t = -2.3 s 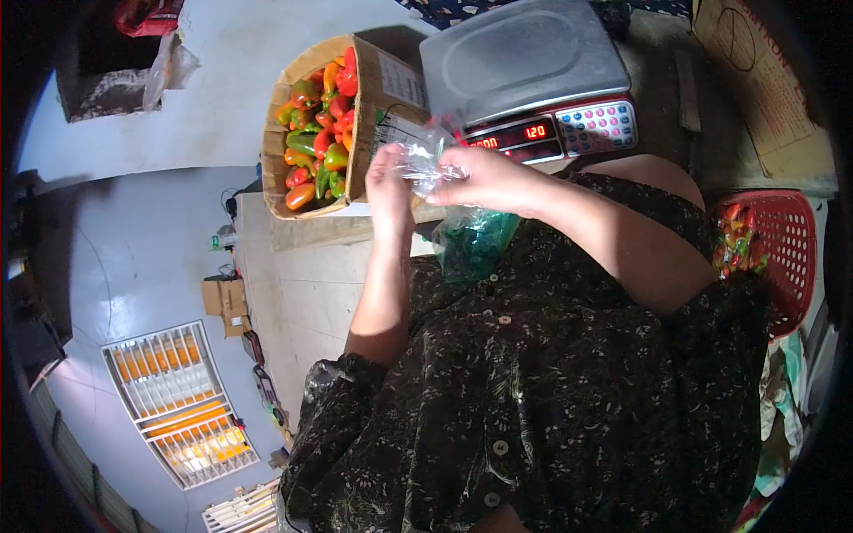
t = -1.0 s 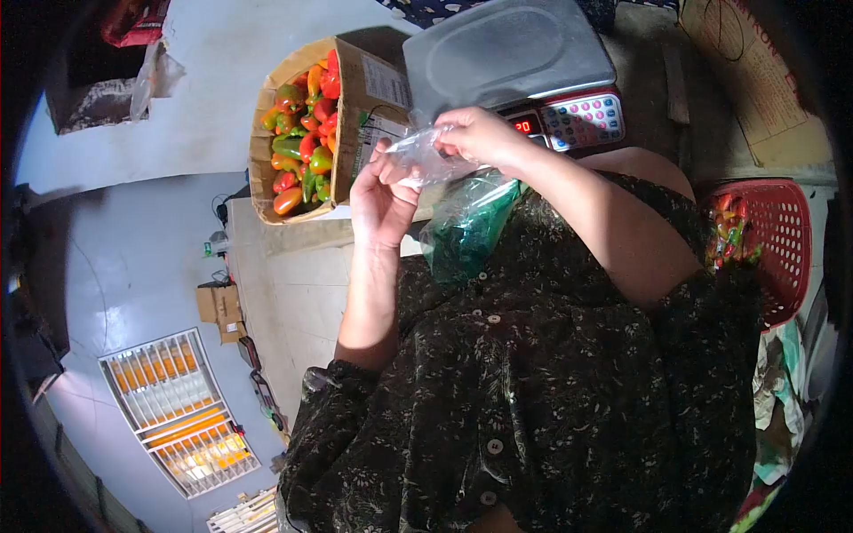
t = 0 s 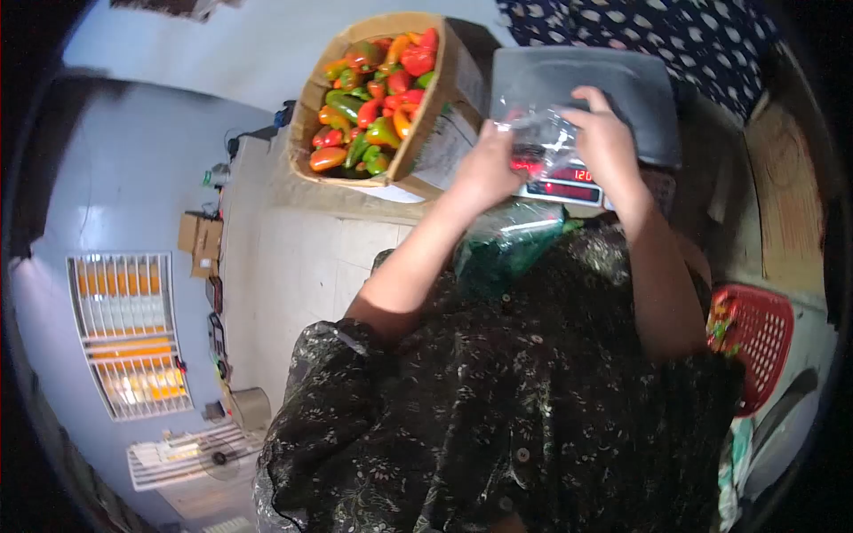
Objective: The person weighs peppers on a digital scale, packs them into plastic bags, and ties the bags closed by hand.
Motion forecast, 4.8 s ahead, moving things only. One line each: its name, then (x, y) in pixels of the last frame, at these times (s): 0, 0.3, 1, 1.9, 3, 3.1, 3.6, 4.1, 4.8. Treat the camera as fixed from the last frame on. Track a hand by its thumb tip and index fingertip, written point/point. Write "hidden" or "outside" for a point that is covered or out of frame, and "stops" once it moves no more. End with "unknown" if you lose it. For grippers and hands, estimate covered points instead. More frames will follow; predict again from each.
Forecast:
clear plastic bag: (538, 140) (529, 120) (562, 84) (580, 87) (577, 95) (575, 94) (567, 94) (559, 100) (579, 101)
red-orange pepper: hidden hidden (431, 93) (431, 93) (431, 93) (431, 93) (431, 93) (422, 75) (572, 90)
long bright green pepper: hidden hidden hidden hidden (399, 53) (390, 32) (409, 35) stops
left hand: (524, 173)/(513, 111) (502, 138)/(512, 122) (407, 55)/(406, 42) (384, 47)/(375, 39) (378, 57)/(382, 36) (369, 47)/(367, 30) (413, 82)/(410, 75) (422, 85)/(428, 70) (543, 96)/(552, 100)
right hand: (588, 130)/(565, 110) (588, 141)/(566, 127) (610, 120)/(593, 94) (624, 120)/(609, 97) (618, 120)/(601, 97) (618, 118)/(601, 96) (613, 119)/(596, 92) (598, 125)/(583, 92) (547, 136)/(535, 104)

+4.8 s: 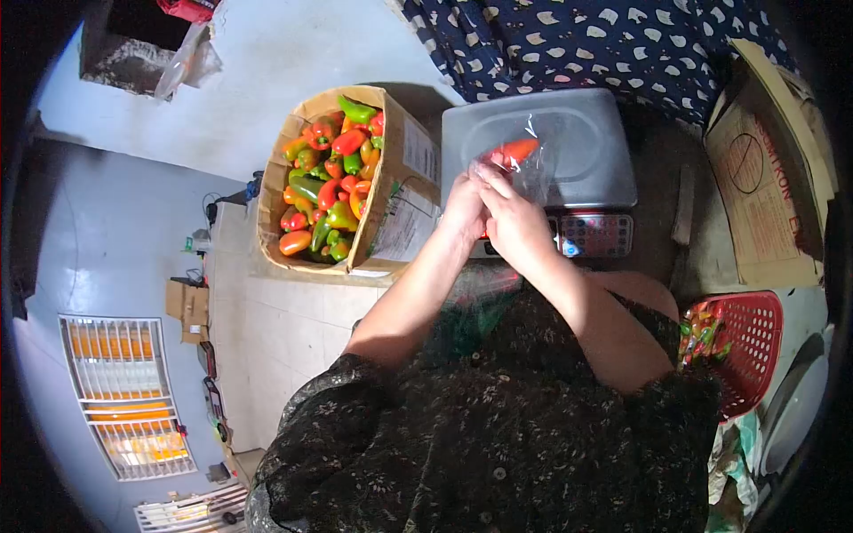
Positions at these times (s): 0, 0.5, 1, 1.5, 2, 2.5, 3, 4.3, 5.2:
clear plastic bag: (520, 167) (511, 166) (509, 169) (500, 167) (501, 176) stops
red-orange pepper: (516, 151) (526, 156) (532, 156) (546, 154) stops
large orange pepper: (295, 243) (295, 243) (295, 243) (295, 243) (295, 243) (296, 243) (343, 222) stops
left hand: (487, 162)/(497, 164) (534, 172)/(511, 155) (531, 178)/(517, 168) (535, 183)/(533, 173) (306, 189)/(304, 182) (302, 242)/(297, 228) (278, 222)/(270, 208) (352, 154)/(333, 137) (358, 169)/(335, 148)
right hand: (491, 209)/(475, 179) (497, 211)/(474, 175) (492, 210)/(468, 175) (512, 195)/(484, 157) (539, 182)/(511, 140) stops

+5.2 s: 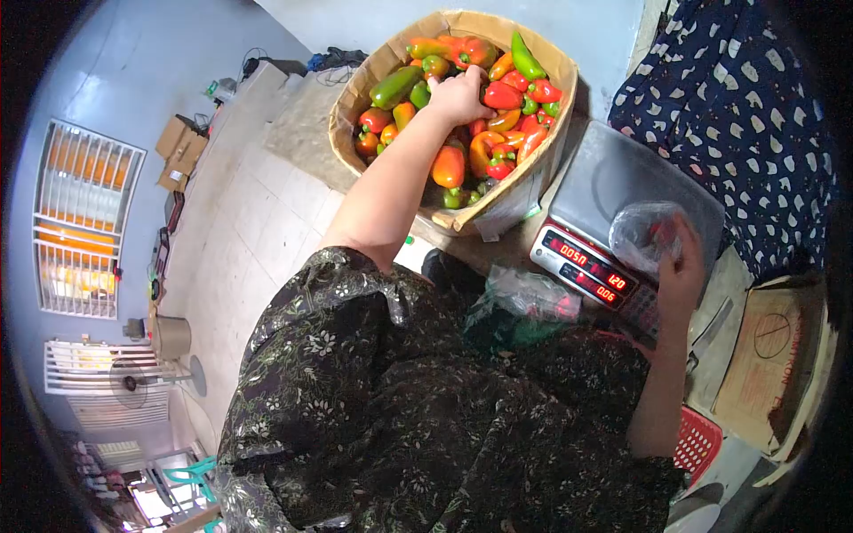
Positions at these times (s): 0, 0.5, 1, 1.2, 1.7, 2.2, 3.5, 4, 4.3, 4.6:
clear plastic bag: (646, 235) (649, 235) (673, 222) (685, 240) (676, 238) (682, 247) (678, 248) (652, 242) (628, 245) (625, 243)
red-orange pepper: (665, 237) (665, 237) (665, 237) (665, 237) (665, 237) (665, 237) (675, 219) (666, 224) stops
small green pepper: hidden (476, 57) (651, 241) (660, 254) (647, 245) (655, 252) (637, 250) stops
left hand: (493, 115)/(478, 78) (456, 51)/(458, 44) (656, 254)/(675, 240) (652, 259)/(668, 249) (663, 249)/(661, 228) (654, 251)/(673, 238) (654, 242)/(672, 238) (640, 273)/(656, 251) (522, 121)/(530, 113) (462, 130)/(447, 100)
right hand: (668, 253)/(676, 215) (671, 256)/(680, 218) (679, 256)/(688, 215) (657, 251)/(664, 213) (633, 251)/(631, 216) (636, 257)/(635, 222) (626, 274)/(625, 235) (665, 277)/(668, 231) (664, 276)/(664, 227) (661, 281)/(658, 228)

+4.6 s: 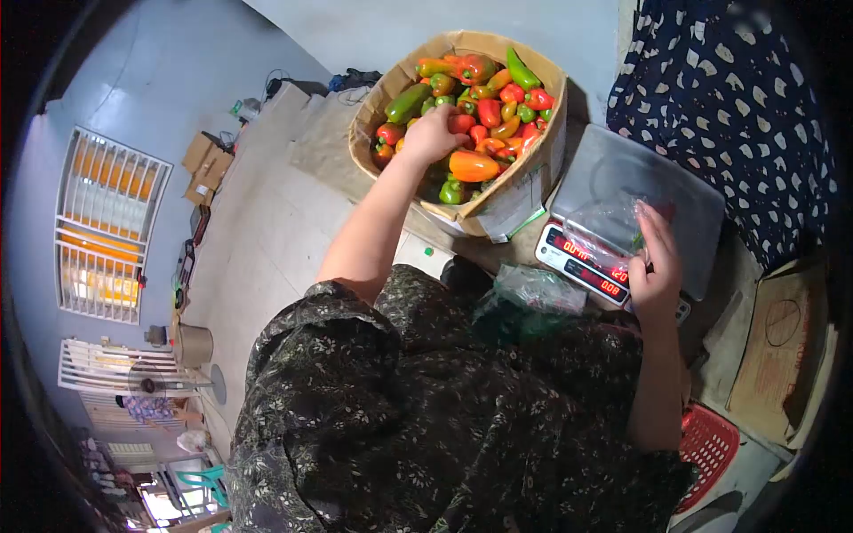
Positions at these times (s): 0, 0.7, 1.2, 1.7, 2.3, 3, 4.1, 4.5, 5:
clear plastic bag: (610, 227) (616, 224) (619, 223) (618, 222) (664, 235) (664, 237) (659, 228) (628, 222) (623, 225)
small orange pepper: hidden hidden (499, 79) (450, 46) (627, 229) (628, 215) (642, 238) stops
left hand: (465, 140)/(452, 113) (504, 95)/(490, 85) (486, 86)/(476, 70) (426, 50)/(440, 42) (612, 242)/(621, 229) (627, 231)/(631, 208) (630, 249)/(637, 234) (530, 135)/(536, 127) (418, 108)/(397, 89)
right hand: (650, 261)/(640, 209) (652, 256)/(646, 207) (654, 254)/(650, 207) (650, 252)/(648, 206) (616, 252)/(623, 210) (608, 261)/(613, 217) (624, 260)/(621, 213) (659, 254)/(659, 202) (657, 258)/(657, 203)

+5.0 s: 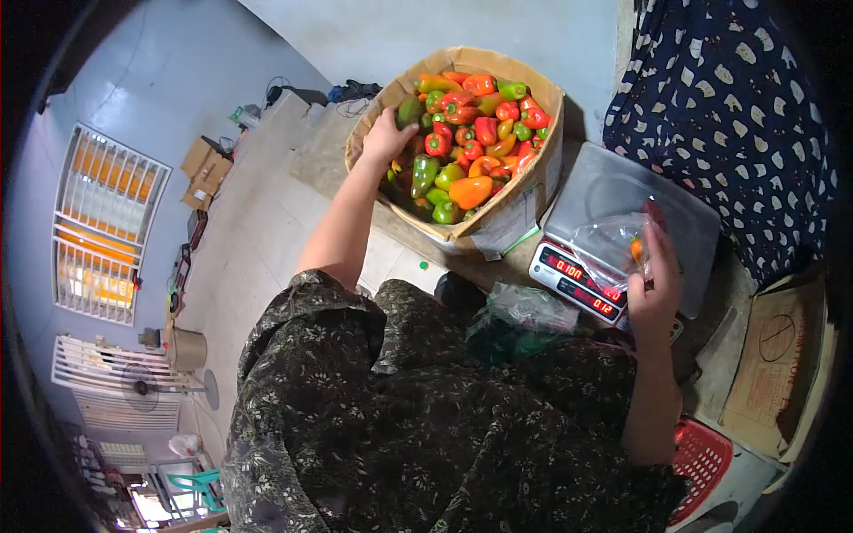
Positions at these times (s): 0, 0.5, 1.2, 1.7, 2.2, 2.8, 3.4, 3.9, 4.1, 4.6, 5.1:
clear plastic bag: (616, 247) (619, 247) (621, 245) (626, 247) (640, 242) (638, 239) (618, 224) (610, 233) stops
long bright green pepper: (512, 89) (512, 89) (510, 73) (592, 198) (634, 233) (644, 233) (641, 225) stops
large dark green pepper: (408, 113) hidden hidden (496, 141) stops
left hand: (416, 124)/(396, 104) (403, 54)/(426, 53) (521, 80)/(513, 75) (578, 202)/(588, 174) (629, 248)/(632, 224) (652, 260)/(635, 217) (587, 267)/(595, 247) (482, 262)/(494, 271) (512, 241)/(530, 219) (542, 359)/(559, 333) (586, 269)/(597, 260)
right hand: (649, 279)/(650, 225) (652, 277)/(653, 225) (657, 277)/(659, 228) (651, 272)/(657, 222) (614, 280)/(618, 233) (601, 285)/(602, 241) (709, 258)/(725, 254) (712, 256)/(726, 254) (717, 258)/(729, 256) (676, 264)/(681, 260) (594, 274)/(603, 254)

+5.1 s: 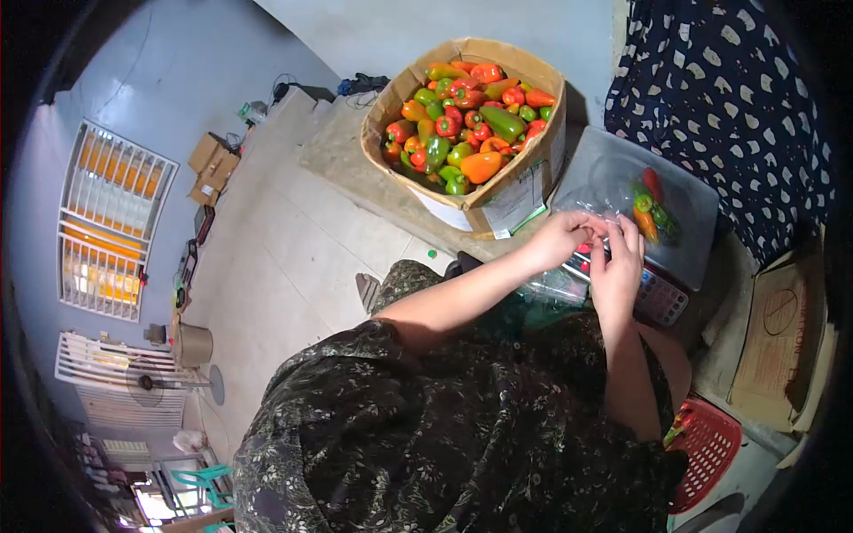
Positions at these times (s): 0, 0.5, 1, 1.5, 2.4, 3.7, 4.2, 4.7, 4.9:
clear plastic bag: (616, 207) (626, 202) (640, 212) (628, 196) (645, 212) (622, 205) (622, 205) (627, 205) (630, 207)
long bright green pepper: (642, 200) (642, 203) (619, 238) hidden hidden hidden hidden hidden hidden
olive green pepper: hidden hidden hidden hidden (614, 232) (653, 204) stops
left hand: (593, 236)/(603, 228) (639, 220)/(647, 195) (584, 243)/(606, 232) (480, 120)/(501, 96) (614, 237)/(627, 212) (504, 291)/(495, 291) (520, 316)/(506, 316) (631, 227)/(641, 215) (634, 215)/(644, 205)
right hand: (600, 238)/(608, 220) (615, 232)/(618, 216) (644, 236)/(644, 207) (642, 242)/(639, 213) (620, 246)/(639, 197) (510, 356)/(514, 357) (501, 359)/(505, 358) (582, 278)/(594, 270) (592, 263)/(610, 249)

